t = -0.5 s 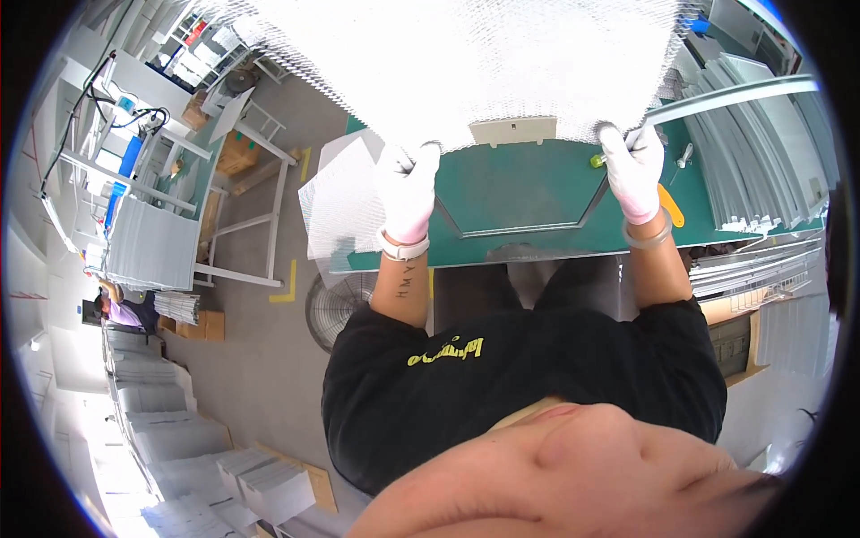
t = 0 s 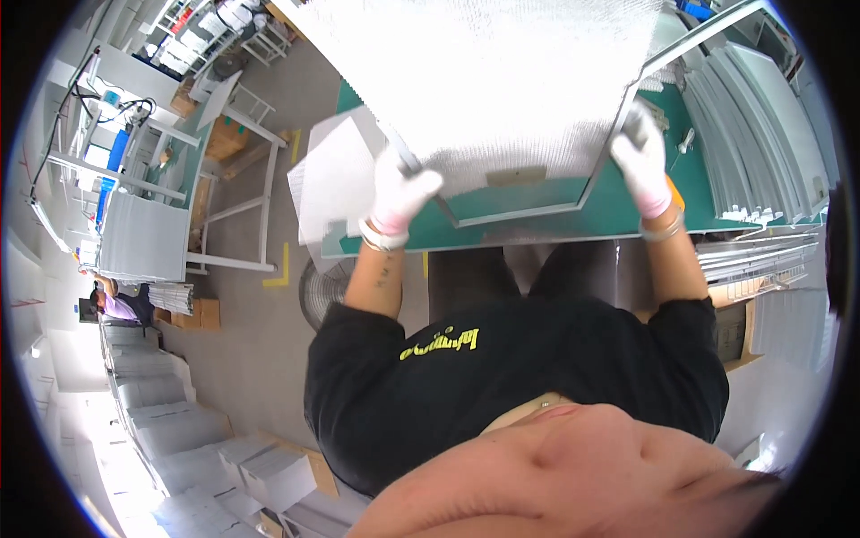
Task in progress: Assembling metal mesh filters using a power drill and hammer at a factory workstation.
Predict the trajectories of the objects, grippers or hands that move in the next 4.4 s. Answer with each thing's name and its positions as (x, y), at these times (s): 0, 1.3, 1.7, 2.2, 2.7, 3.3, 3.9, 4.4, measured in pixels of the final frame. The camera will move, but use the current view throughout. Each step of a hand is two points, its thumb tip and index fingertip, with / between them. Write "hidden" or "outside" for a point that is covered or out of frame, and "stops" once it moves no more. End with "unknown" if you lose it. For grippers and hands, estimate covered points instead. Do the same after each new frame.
metal mesh sheet with latch: (490, 81) (540, 294) (538, 302) (540, 303) (537, 301) (536, 206) (534, 296) (536, 287)
aluminum filter frame: (504, 114) (540, 297) (539, 304) (541, 305) (536, 303) (537, 209) (534, 298) (536, 290)
left hand: (445, 164)/(433, 149) (478, 258)/(496, 234) (449, 240)/(468, 234) (485, 240)/(496, 228) (405, 293)/(470, 269) (407, 241)/(449, 223) (456, 238)/(467, 227) (457, 239)/(470, 229)
right hand: (607, 139)/(604, 110) (664, 353)/(673, 302) (654, 363)/(674, 314) (664, 378)/(657, 325) (760, 445)/(777, 324) (664, 223)/(662, 224) (661, 362)/(645, 310) (666, 353)/(652, 299)

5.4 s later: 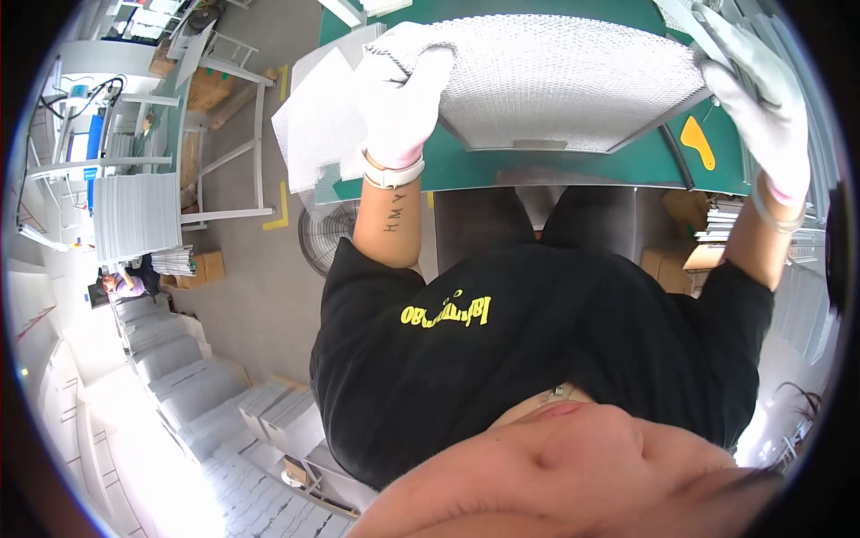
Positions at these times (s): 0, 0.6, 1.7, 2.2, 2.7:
metal mesh sheet with latch: (554, 83) (555, 105) (531, 88) (530, 90) (557, 96)
aluminum filter frame: (554, 91) (556, 98) (531, 80) (529, 82) (558, 91)
left hand: (439, 52)/(438, 40) (444, 72)/(432, 45) (390, 36)/(402, 28) (403, 39)/(388, 17) (401, 64)/(372, 36)
right hand: (717, 65)/(717, 4) (677, 72)/(634, 35) (591, 31)/(542, 4) (600, 39)/(544, 7) (735, 58)/(726, 17)

